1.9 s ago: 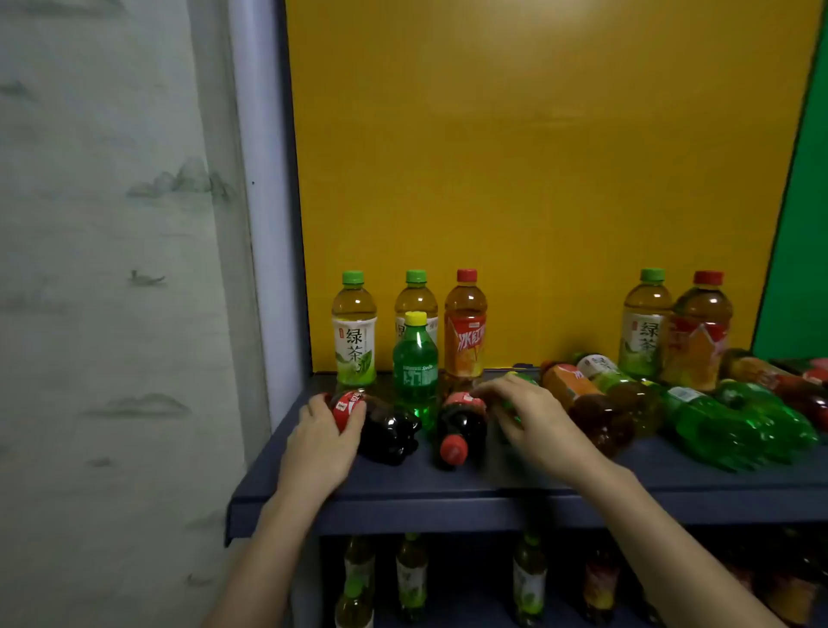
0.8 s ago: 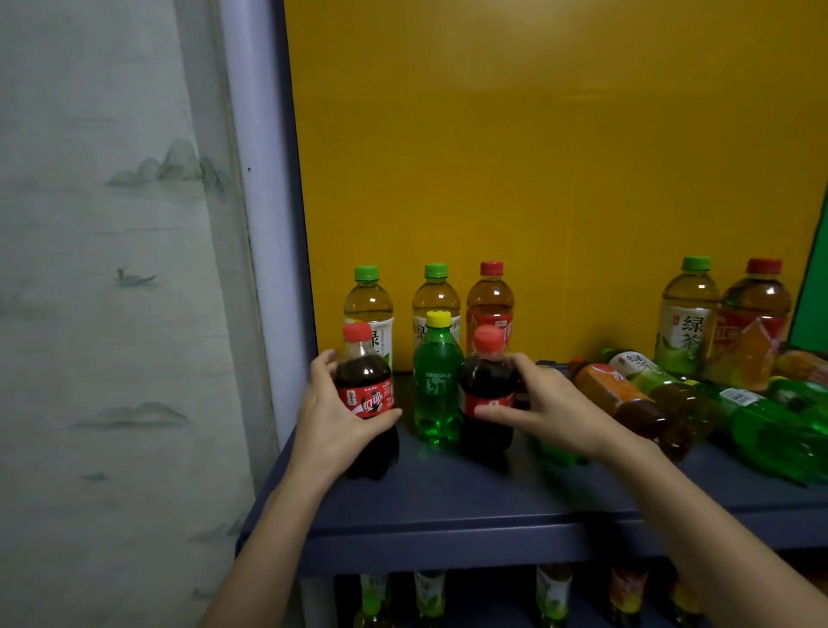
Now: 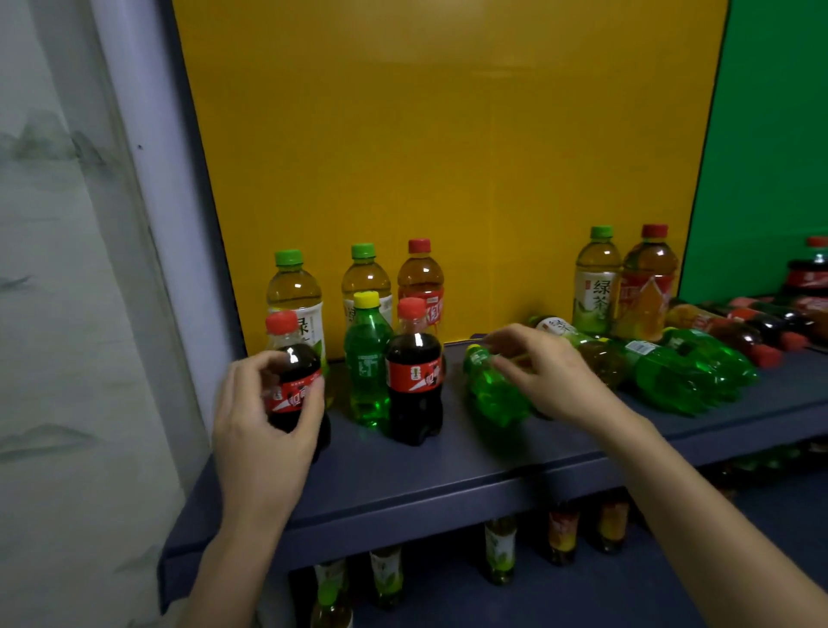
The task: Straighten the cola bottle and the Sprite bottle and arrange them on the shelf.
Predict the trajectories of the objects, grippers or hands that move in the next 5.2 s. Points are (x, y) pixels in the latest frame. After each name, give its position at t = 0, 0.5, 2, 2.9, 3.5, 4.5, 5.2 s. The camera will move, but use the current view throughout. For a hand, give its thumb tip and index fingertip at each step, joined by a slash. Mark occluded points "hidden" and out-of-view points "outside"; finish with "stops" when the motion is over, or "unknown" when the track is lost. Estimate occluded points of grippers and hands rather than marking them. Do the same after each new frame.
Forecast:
small green Sprite bottle: (494, 388) (558, 373) (485, 348) (472, 356) stops
iced tea bottle with red cap: (551, 370) (553, 372) (544, 325) (528, 329) stops
green tea bottle: (582, 347) (582, 347) (582, 347) (582, 347) (579, 353) (585, 312) (593, 316)
small green Sprite bottle: (662, 375) (662, 375) (662, 375) (662, 375) (664, 378) (673, 335) (655, 342)
left hand: (321, 383)/(291, 355) (523, 348)/(509, 350) (503, 372)/(441, 341) (584, 345)/(581, 347) (595, 328)/(543, 328) (613, 339)/(556, 308) (615, 359)/(566, 321)
right hand: (487, 354)/(480, 335) (552, 335)/(553, 333) (525, 349)/(557, 314) (644, 325)/(634, 312) (643, 360)/(649, 345) (656, 354)/(687, 290) (656, 358)/(662, 310)

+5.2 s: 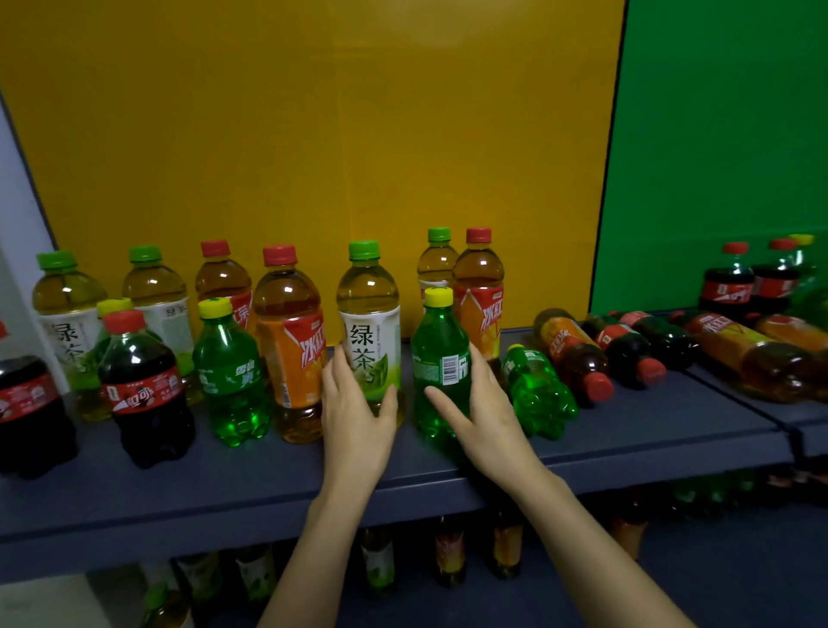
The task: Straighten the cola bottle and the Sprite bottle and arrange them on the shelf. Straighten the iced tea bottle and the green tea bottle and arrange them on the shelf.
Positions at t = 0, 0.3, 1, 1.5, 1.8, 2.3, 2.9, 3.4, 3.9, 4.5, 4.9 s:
small green Sprite bottle: (537, 390) (537, 390) (528, 389) (528, 372) (531, 341) (516, 340) (520, 347) stops
iced tea bottle with red cap: (571, 351) (571, 351) (574, 351) (570, 351) (582, 304) (574, 309) stops
small cola bottle: (622, 350) (622, 350) (622, 350) (622, 350) (622, 350) (622, 350) (622, 350) (632, 351) (624, 355) (642, 317) (620, 309)
small cola bottle: (657, 337) (657, 337) (657, 337) (657, 337) (657, 337) (657, 337) (657, 337) (658, 338) (644, 339) (699, 286) (679, 322)
left hand: (392, 384)/(341, 338) (450, 393)/(450, 378) (564, 349)/(499, 357) (556, 353)/(500, 360) (558, 345)/(497, 325) (548, 364)/(484, 326) (632, 353)/(625, 334) (629, 336)/(658, 306) (619, 363)/(643, 323) (671, 315)/(636, 296) (639, 313)/(598, 279)
right hand: (422, 387)/(458, 329) (521, 375)/(509, 352) (613, 364)/(565, 328) (594, 369)/(552, 331) (587, 318)/(576, 267) (569, 283)/(570, 266) (660, 287)/(651, 283) (648, 311)/(653, 313) (628, 326)/(634, 322) (682, 295)/(689, 287) (669, 339)/(672, 305)

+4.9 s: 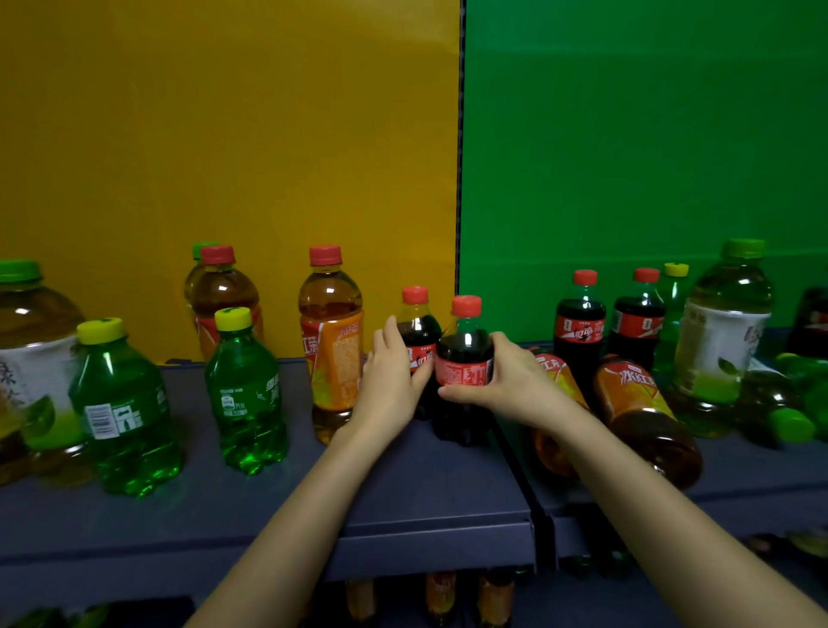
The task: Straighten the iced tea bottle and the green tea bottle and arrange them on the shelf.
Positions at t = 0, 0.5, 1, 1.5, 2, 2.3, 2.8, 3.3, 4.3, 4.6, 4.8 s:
small cola bottle: (417, 347) (423, 328) stops
iced tea bottle with red cap: (556, 401) (556, 401) (571, 418) (555, 420) (554, 395) (547, 355) (549, 346) (558, 349) stops
iced tea bottle with red cap: (644, 417) (644, 417) (642, 429) (626, 426) (633, 422) (644, 378) (637, 349) stops
green tea bottle: (771, 405) (771, 405) (771, 405) (771, 405) (771, 405) (771, 405) (771, 405) (771, 405) (796, 368) (766, 372) (769, 372)
small green Sprite bottle: (809, 382) (809, 382) (809, 382) (809, 382) (809, 382) (809, 382) (809, 382) (809, 382) (809, 382) (803, 402) (803, 401)
left hand: (431, 354)/(395, 310) (408, 353)/(392, 311) (577, 362)/(547, 359) (596, 396)/(533, 382) (589, 378)/(528, 366) (578, 363)/(508, 326) (581, 384)/(517, 337) (602, 400)/(576, 351) outside/(783, 358) (798, 405)/(758, 361) (805, 405)/(758, 354)
right hand: (437, 391)/(468, 347) (488, 376)/(508, 338) (624, 377)/(650, 370) (603, 390)/(638, 374) (617, 391)/(627, 378) (630, 374)/(641, 339) (616, 385)/(658, 323) (688, 418)/(686, 377) outside (802, 360)/(800, 350) (796, 367)/(784, 354)

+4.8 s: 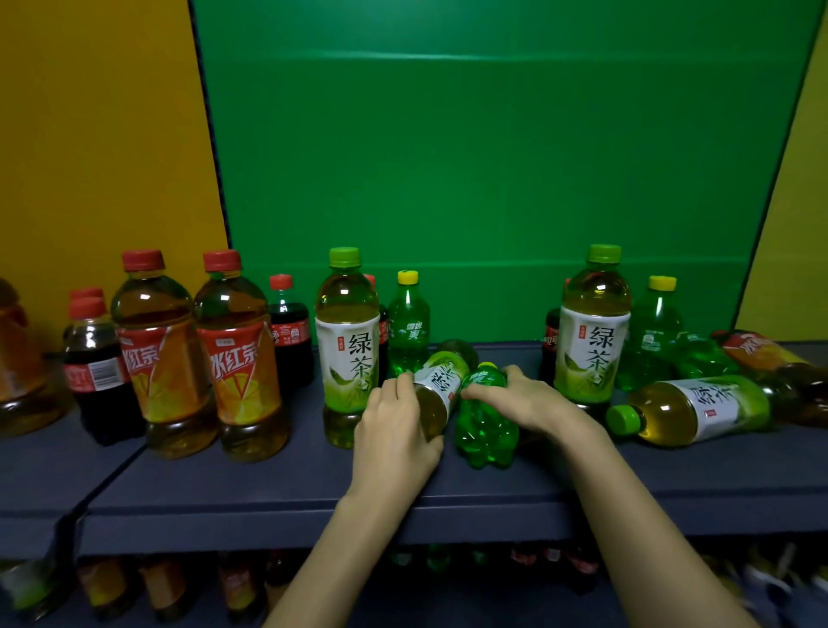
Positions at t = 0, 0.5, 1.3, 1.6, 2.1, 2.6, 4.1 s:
green tea bottle: (436, 386) (427, 374) (447, 343) stops
small green Sprite bottle: (486, 418) (502, 392) (510, 372) stops
green tea bottle: (696, 409) (696, 409) (696, 409) (696, 409) (696, 409) (696, 409) (694, 432)
small green Sprite bottle: (701, 357) (701, 357) (701, 357) (701, 357) (701, 357) (701, 357) (720, 361)
left hand: (445, 422)/(413, 367) (453, 397)/(404, 338) (482, 300)/(436, 265) (485, 303)/(434, 273) (521, 355)/(524, 350) (776, 422)/(755, 412) (707, 454)/(669, 369)
right hand: (458, 382)/(499, 369) (475, 389)/(504, 360) (478, 391)/(530, 341) (476, 396)/(523, 343) (602, 415)/(588, 396) outside/(827, 377) (705, 337)/(715, 343)

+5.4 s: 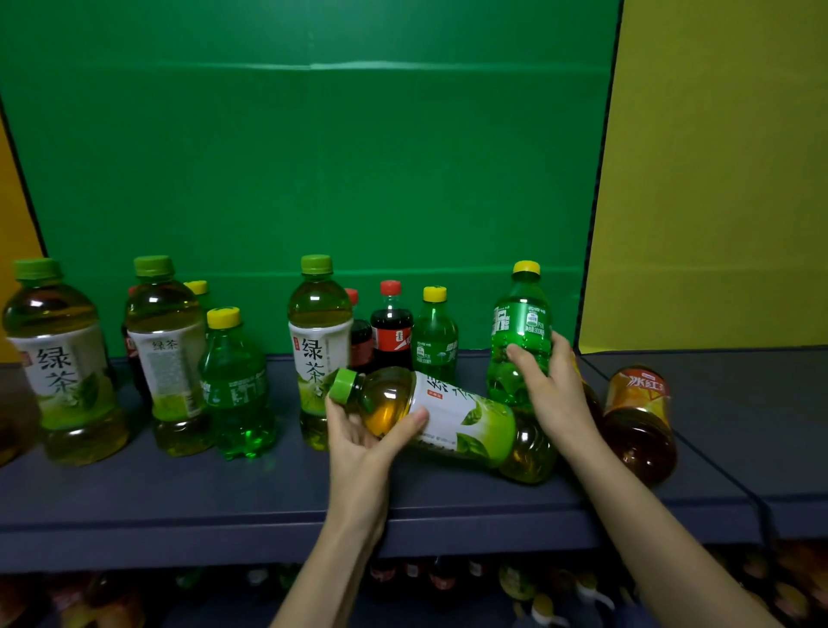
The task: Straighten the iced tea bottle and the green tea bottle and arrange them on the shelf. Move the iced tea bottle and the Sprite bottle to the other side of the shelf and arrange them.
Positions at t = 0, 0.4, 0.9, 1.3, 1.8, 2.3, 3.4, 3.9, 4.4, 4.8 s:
green tea bottle: (442, 418) (425, 375) (427, 356) (429, 354) (426, 358) (426, 358) (426, 358) (426, 358) hidden hidden
small green Sprite bottle: (520, 337) (523, 339) (500, 377) (500, 375) (502, 372) (502, 372) (502, 372) hidden hidden hidden
iced tea bottle with red cap: (589, 399) (589, 399) (589, 399) (589, 399) (574, 350) (544, 388) (574, 384) (293, 468) hidden hidden
iced tea bottle with red cap: (638, 422) (638, 422) (638, 422) (638, 422) (629, 428) (623, 429) (703, 377) (551, 408) outside outside
left hand: (438, 421)/(368, 362) (449, 359)/(401, 292) (459, 338)/(417, 279) (450, 330)/(402, 284) (609, 363)/(592, 349) (599, 395)/(549, 382) (663, 413)/(569, 354) (399, 503)/(262, 448) unknown
right hand: (507, 344)/(540, 320) (496, 356)/(546, 318) (474, 404)/(522, 339) (479, 402)/(516, 350) (621, 374)/(679, 379) (599, 383)/(639, 378) (670, 395)/(708, 327) (526, 440)/(552, 350) outside unknown

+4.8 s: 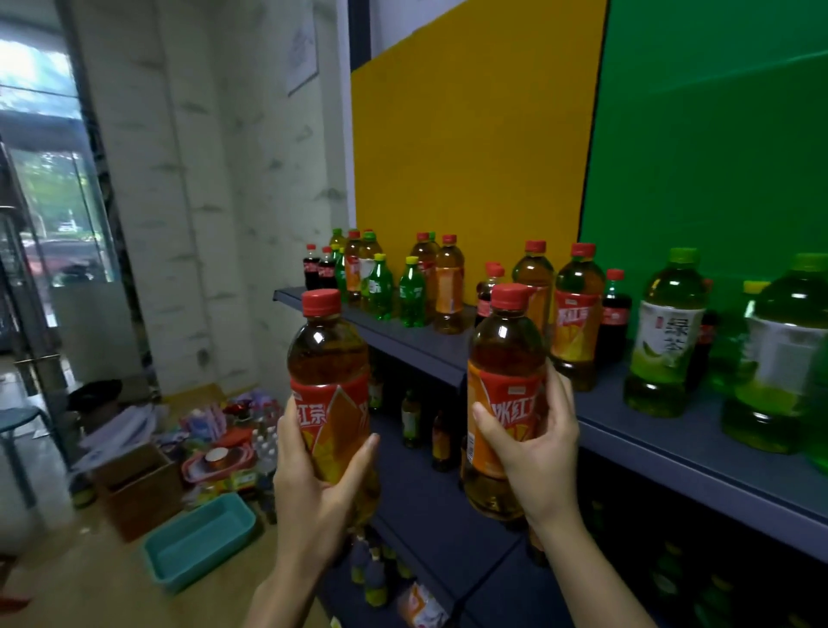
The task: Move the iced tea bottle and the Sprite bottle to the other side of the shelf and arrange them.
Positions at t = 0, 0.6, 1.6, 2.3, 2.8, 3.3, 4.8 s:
small green Sprite bottle: (380, 287) (380, 287) (380, 287) (380, 287) (380, 287) (386, 288) (493, 398)
small green Sprite bottle: (411, 293) (411, 293) (411, 293) (411, 293) (411, 293) (412, 287) (483, 472)
iced tea bottle with red cap: (331, 404) (309, 307) (388, 276) (422, 277) (406, 274) (406, 274) hidden
iced tea bottle with red cap: (506, 401) (393, 302) (431, 289) (455, 285) (432, 280) (432, 280) hidden
left hand: (377, 439)/(313, 383) (328, 322)/(301, 295) (394, 292)/(399, 268) (429, 298)/(423, 272) (376, 285)/(373, 275) (386, 301)/(385, 288) (463, 442)/(491, 401)
right hand: (477, 408)/(515, 348) (374, 304)/(408, 273) (421, 288)/(450, 268) (438, 298)/(465, 279) (378, 287)/(386, 270) (398, 290)/(422, 269) (442, 442)/(496, 440)

